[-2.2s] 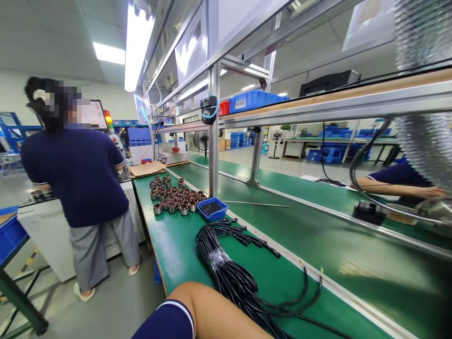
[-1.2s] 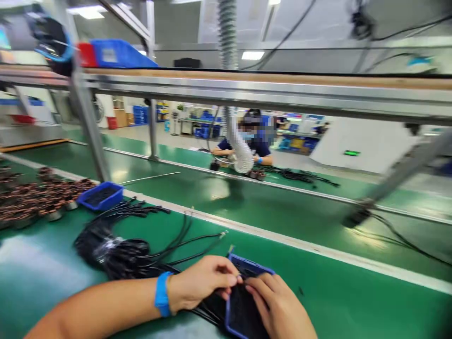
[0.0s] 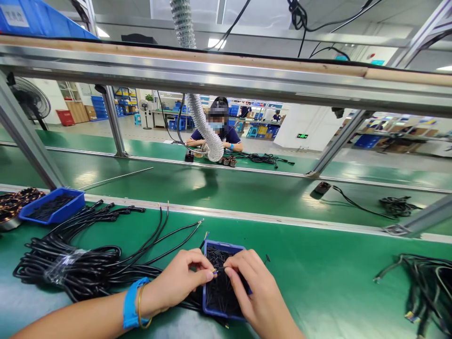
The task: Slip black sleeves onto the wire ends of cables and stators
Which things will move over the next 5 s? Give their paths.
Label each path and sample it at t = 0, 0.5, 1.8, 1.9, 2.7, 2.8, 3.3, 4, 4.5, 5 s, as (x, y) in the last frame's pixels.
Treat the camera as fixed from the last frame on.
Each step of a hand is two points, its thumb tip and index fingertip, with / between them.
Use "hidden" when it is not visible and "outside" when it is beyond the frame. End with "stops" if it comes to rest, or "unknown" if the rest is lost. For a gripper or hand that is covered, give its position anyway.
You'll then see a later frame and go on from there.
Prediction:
small black sleeve: (220, 270) (220, 271) (217, 272) (217, 272) (219, 271) (220, 271) (220, 272) (220, 270) (218, 272) (210, 277)
left hand: (218, 276)/(215, 280) (216, 276)/(216, 281) (216, 275)/(215, 276) (215, 275)/(214, 276) (216, 279)/(217, 281) (217, 280)/(217, 281) (217, 280)/(217, 281) (218, 280)/(214, 281) (217, 281)/(216, 283) (206, 284)/(210, 268)
right hand: (231, 269)/(225, 274) (231, 269)/(225, 274) (225, 272)/(222, 281) (224, 271)/(220, 280) (229, 268)/(219, 270) (228, 268)/(220, 270) (228, 270)/(219, 275) (224, 261)/(219, 268) (223, 264)/(217, 273) (217, 273)/(211, 278)

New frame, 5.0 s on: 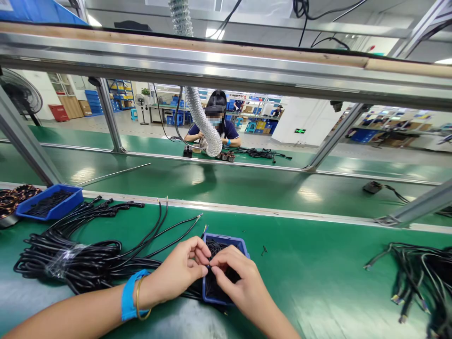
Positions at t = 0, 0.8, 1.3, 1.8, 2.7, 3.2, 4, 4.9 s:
black cable: (206, 267) hidden hidden hidden (219, 304) stops
bunch of black cables: (189, 220) (189, 220) (193, 237) (200, 224) (201, 240) (209, 241) (211, 246) (211, 249)
left hand: (206, 274)/(209, 260) (165, 240)/(157, 227) (192, 264)/(188, 243) (213, 229)/(204, 229) (203, 255)/(208, 247) (223, 258)/(217, 252) (221, 262)/(216, 259) (218, 264)/(212, 264)

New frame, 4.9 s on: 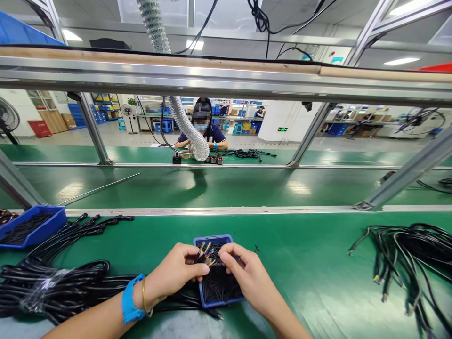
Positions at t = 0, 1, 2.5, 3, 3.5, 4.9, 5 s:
bunch of black cables: (201, 256) (201, 257) (193, 256) (190, 276) (188, 267) (192, 274) (190, 272)
small black sleeve: (218, 257) (216, 255) (203, 268) hidden hidden hidden hidden
left hand: (210, 272)/(205, 272) (211, 272)/(206, 275) (210, 279)/(199, 267) (201, 296)/(196, 285) (198, 273)/(193, 279) (204, 278)/(201, 289) (203, 275)/(201, 285)
right hand: (220, 251)/(220, 263) (222, 254)/(217, 255) (208, 268)/(198, 271) (214, 277)/(203, 271) (210, 266)/(202, 265) (209, 268)/(208, 281) (207, 271)/(206, 284)

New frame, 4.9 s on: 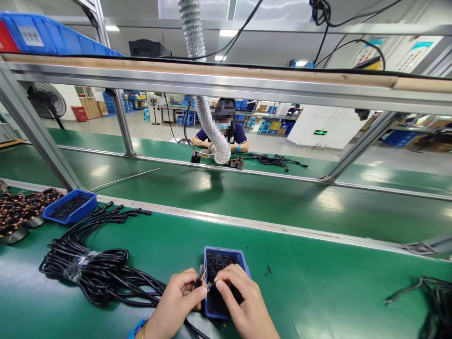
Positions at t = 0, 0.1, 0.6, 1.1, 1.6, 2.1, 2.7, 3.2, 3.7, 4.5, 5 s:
small black sleeve: (213, 282) (211, 284) (215, 282) (214, 283) (210, 286) (212, 284) (211, 284) (208, 293) (206, 294) hidden hidden
left hand: (212, 289)/(207, 296) (211, 286)/(207, 292) (213, 289)/(207, 297) (213, 291)/(207, 297) (213, 292)/(207, 297) (214, 294)/(208, 300) (215, 295)/(209, 300) (212, 303)/(204, 293) (211, 298)/(200, 289) (217, 290)/(214, 289) (219, 286)/(208, 291)
right hand: (218, 280)/(215, 291) (215, 282)/(212, 293) (218, 276)/(214, 279) (217, 276)/(212, 281) (211, 284)/(208, 287) (214, 279)/(209, 282) (213, 279)/(209, 282) (215, 291)/(210, 294) (208, 290)/(207, 296) (217, 272)/(214, 277) (221, 278)/(217, 285)

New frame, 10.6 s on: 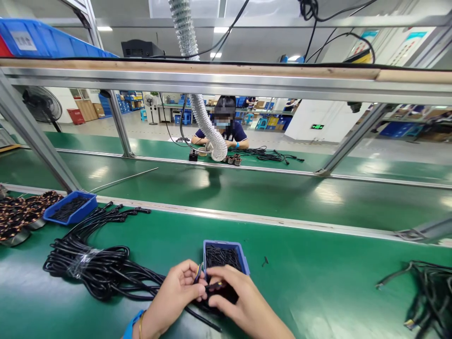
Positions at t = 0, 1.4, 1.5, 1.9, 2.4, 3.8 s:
small black sleeve: hidden (216, 273) (216, 273) (214, 277) (214, 277) (210, 281)
left hand: (209, 287)/(201, 280) (211, 280)/(204, 283) (210, 280)/(203, 283) (212, 284)/(205, 286) (214, 282)/(206, 286) (214, 283)/(209, 286)
right hand: (212, 288)/(205, 276) (224, 270)/(219, 273) (225, 270)/(220, 273) (222, 274)/(216, 277) (222, 275)/(218, 279) (214, 274)/(211, 283)

